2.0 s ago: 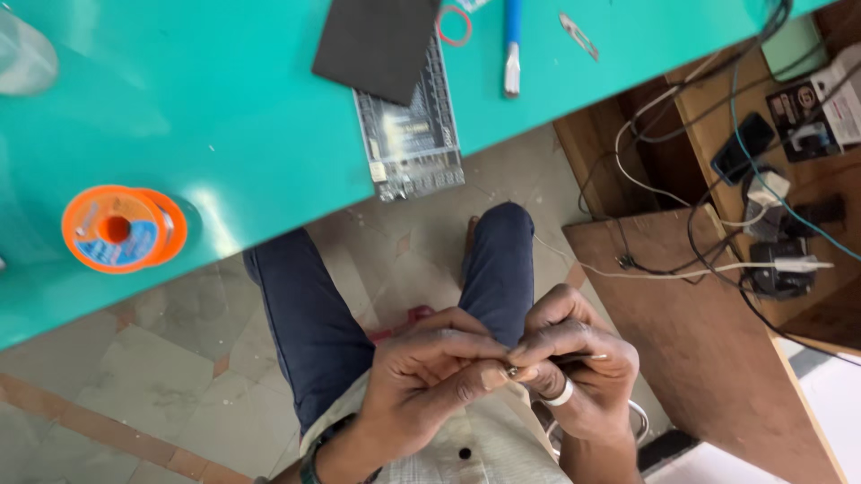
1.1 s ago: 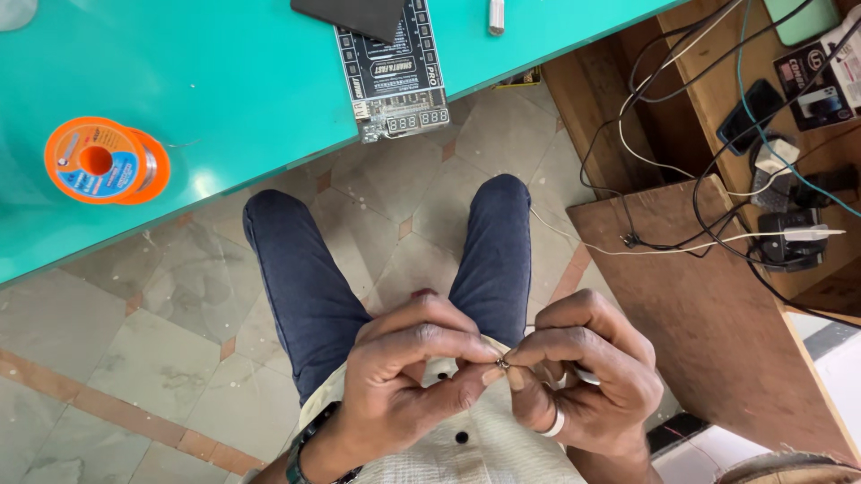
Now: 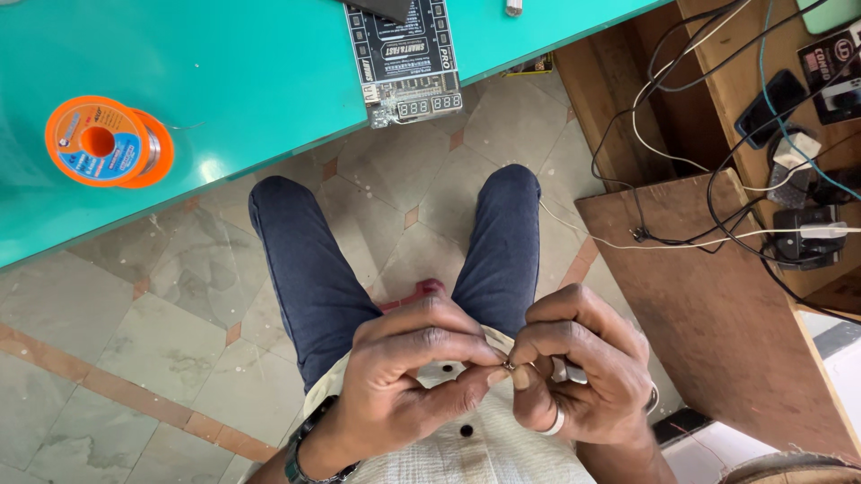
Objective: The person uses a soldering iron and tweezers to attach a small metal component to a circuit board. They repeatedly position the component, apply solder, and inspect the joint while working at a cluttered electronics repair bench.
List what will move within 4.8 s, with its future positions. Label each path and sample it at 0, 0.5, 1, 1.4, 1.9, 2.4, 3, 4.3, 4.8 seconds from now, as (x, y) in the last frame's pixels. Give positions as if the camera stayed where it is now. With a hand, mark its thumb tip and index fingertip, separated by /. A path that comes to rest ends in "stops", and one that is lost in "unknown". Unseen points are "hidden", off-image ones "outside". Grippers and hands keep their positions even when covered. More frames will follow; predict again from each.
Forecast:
small metal connector component: (509, 366) (485, 350) (490, 340) (478, 333) (475, 329) (421, 269) (477, 37) stops
bent-tip metal tweezers: (573, 372) (569, 360) (567, 378) (561, 378) (592, 331) (649, 173) (639, 155) (461, 32) (464, 42)
left hand: (495, 389)/(494, 354) (465, 356)/(473, 340) (474, 354)/(482, 327) (461, 336)/(479, 325) (454, 335)/(465, 323) (412, 280)/(410, 257) (472, 45)/(475, 30) (426, 56)/(437, 13) (425, 69)/(438, 31)
right hand: (510, 354)/(523, 343) (489, 362)/(504, 336) (483, 343)/(512, 325) (473, 349)/(499, 321) (619, 337)/(558, 310) (659, 204)/(652, 179) (627, 166)/(646, 146) (555, 211)/(587, 185) (552, 210)/(578, 187)

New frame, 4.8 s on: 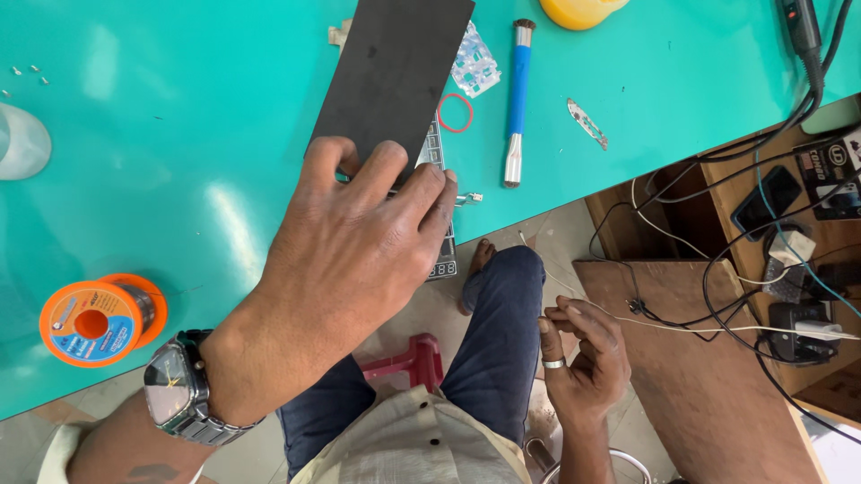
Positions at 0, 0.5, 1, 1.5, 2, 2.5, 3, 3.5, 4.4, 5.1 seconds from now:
small metal connector component: (476, 198) (478, 194) (478, 184) (487, 184) (479, 183) (470, 182) (462, 186) stops
bent-tip metal tweezers: (459, 199) (461, 196) (460, 188) (407, 199) (367, 188) (357, 192) (385, 204) (445, 202) stops
black corded soldering iron: (800, 24) (800, 24) (800, 24) (797, 12) outside (785, 346) (518, 332) (525, 310) stops
left hand: (420, 221)/(435, 187) (420, 218)/(424, 197) (418, 209)/(430, 176) (434, 197)/(434, 172) (431, 200)/(429, 166) (416, 197)/(427, 165) (404, 208)/(419, 178) (408, 210)/(420, 189) (407, 213)/(417, 205) (410, 217)/(411, 211)
right hand: (543, 324)/(569, 309) (545, 321)/(572, 306) (684, 242)/(719, 238) (790, 72)/(814, 44) outside (752, 398)/(800, 396) (515, 386)/(549, 372) (544, 382)/(557, 342) (534, 376)/(539, 330) (534, 374)/(541, 333)

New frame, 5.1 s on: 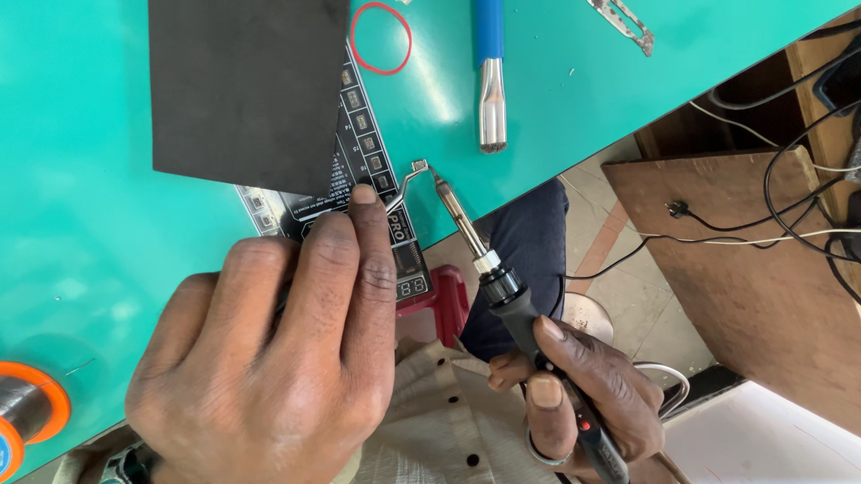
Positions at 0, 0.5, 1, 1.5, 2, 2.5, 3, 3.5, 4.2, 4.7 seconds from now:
small metal connector component: (418, 165) (419, 166) (437, 159) (415, 162) (414, 168) (410, 166) (412, 168) (414, 170) (430, 177) (428, 165)
bent-tip metal tweezers: (394, 202) (391, 198) (411, 197) (387, 200) (386, 205) (384, 205) (385, 207) (386, 210) (392, 209) (383, 200)
black corded soldering iron: (518, 317) (551, 327) (546, 319) (523, 295) (514, 311) (508, 311) (508, 310) (509, 312) (585, 330) (579, 324)
left hand: (344, 228)/(343, 219) (356, 223)/(336, 209) (366, 196)/(379, 151) (333, 240)/(342, 197) (332, 240)/(347, 202) (334, 238)/(347, 202) (334, 233)/(353, 206) (338, 233)/(352, 206) (343, 249)/(357, 209) (356, 223)/(352, 160)
right hand: (547, 379)/(553, 321) (601, 405)/(600, 346) (558, 391)/(586, 342) (520, 331)/(539, 299) (531, 368)/(545, 321) (527, 364)/(535, 311) (528, 366)/(536, 313) (536, 368)/(541, 318) (622, 401)/(625, 333) (601, 401)/(610, 331)

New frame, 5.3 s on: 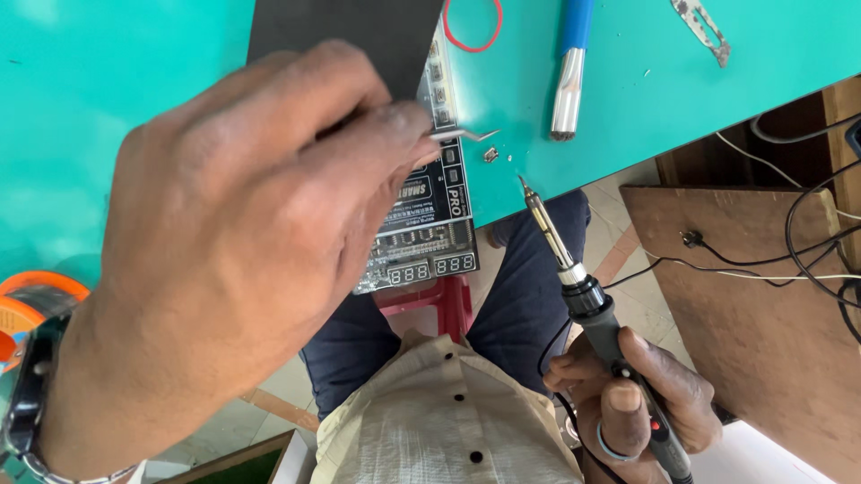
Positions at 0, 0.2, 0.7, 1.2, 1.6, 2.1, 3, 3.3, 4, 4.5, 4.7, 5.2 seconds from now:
bent-tip metal tweezers: (441, 137) (444, 153) stops
black corded soldering iron: (599, 327) (592, 324) (591, 316) (585, 311) (568, 309) (560, 318) (563, 320) (560, 320) (558, 320) (559, 320) (560, 319) (614, 345)
left hand: (421, 160)/(423, 132) (400, 178)/(411, 149) (400, 175)/(416, 147) (400, 183)/(416, 139) (395, 180)/(411, 141) (390, 182)/(411, 144) (393, 179)/(409, 146) (398, 182)/(413, 149) (400, 180)/(411, 151) (395, 180)/(411, 147) (397, 183)/(408, 154) (402, 180)/(413, 152)
right hand: (621, 396)/(644, 335) (614, 392)/(632, 327) (615, 385)/(626, 323) (609, 383)/(621, 324) (592, 376)/(595, 320) (581, 386)/(596, 329) (587, 394)/(601, 333) (584, 391)/(598, 332) (584, 391)/(596, 333) (584, 393)/(598, 334) (584, 393)/(598, 334) (625, 445)/(655, 385)

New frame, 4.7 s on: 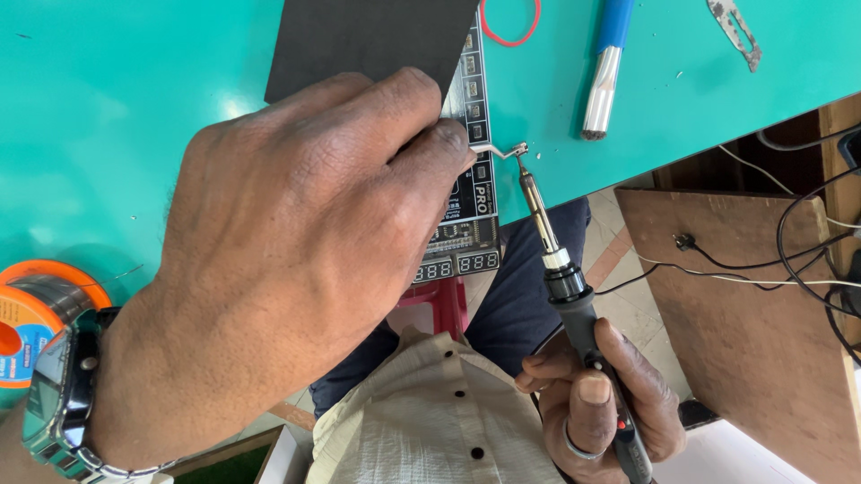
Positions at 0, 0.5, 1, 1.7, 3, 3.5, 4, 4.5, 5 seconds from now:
black corded soldering iron: (577, 316) (632, 342) (649, 280) (576, 316) (578, 315) (577, 315) (576, 316) (654, 308) (671, 325)
left hand: (434, 172)/(446, 144) (439, 170)/(450, 142) (441, 175)/(448, 151) (434, 180)/(431, 155) (437, 176)/(444, 146) (434, 174)/(435, 150) (434, 172)/(440, 148) (430, 176)/(431, 157) (435, 181)/(431, 166)
right hand: (602, 389)/(615, 331) (642, 441)/(674, 382) (619, 360)/(676, 312) (585, 383)/(614, 313) (589, 383)/(612, 318) (585, 382)/(610, 316) (589, 383)/(612, 318) (628, 368)/(684, 330) (704, 368)/(709, 338)

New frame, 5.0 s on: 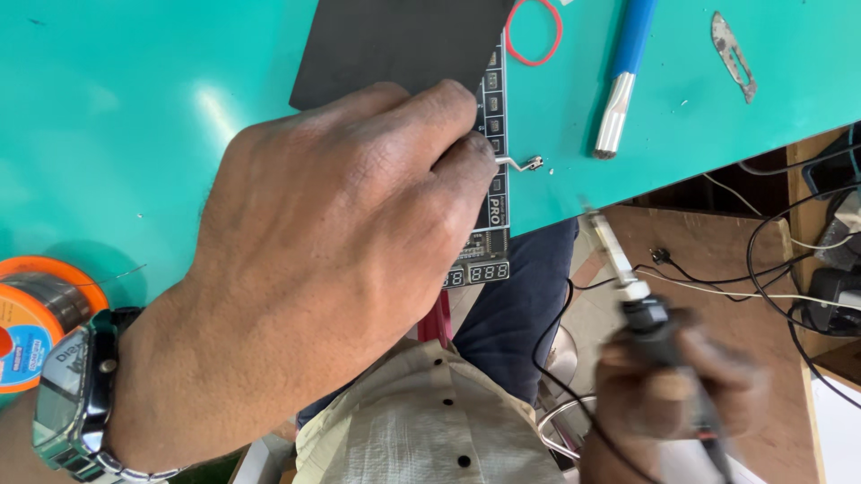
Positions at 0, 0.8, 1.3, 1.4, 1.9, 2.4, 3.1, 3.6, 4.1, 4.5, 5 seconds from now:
black corded soldering iron: (655, 336) (709, 248) stops
left hand: (450, 191)/(445, 176) (454, 210)/(453, 178) (458, 207)/(451, 174) (459, 208)/(449, 183) (463, 210)/(450, 177) (453, 216)/(460, 167) (457, 226)/(457, 178) (453, 223)/(453, 175) (455, 217)/(459, 169) (456, 224)/(456, 171) (456, 212)/(460, 169)
right hand: (687, 377)/(690, 348) (749, 256)/(712, 219) (735, 255)/(705, 220) (736, 258)/(706, 221) (747, 250)/(711, 220) (741, 251)/(711, 226) (741, 257)/(716, 229) (741, 257)/(716, 229) (739, 253)/(714, 225) (736, 255)/(712, 231) (744, 262)/(720, 231)

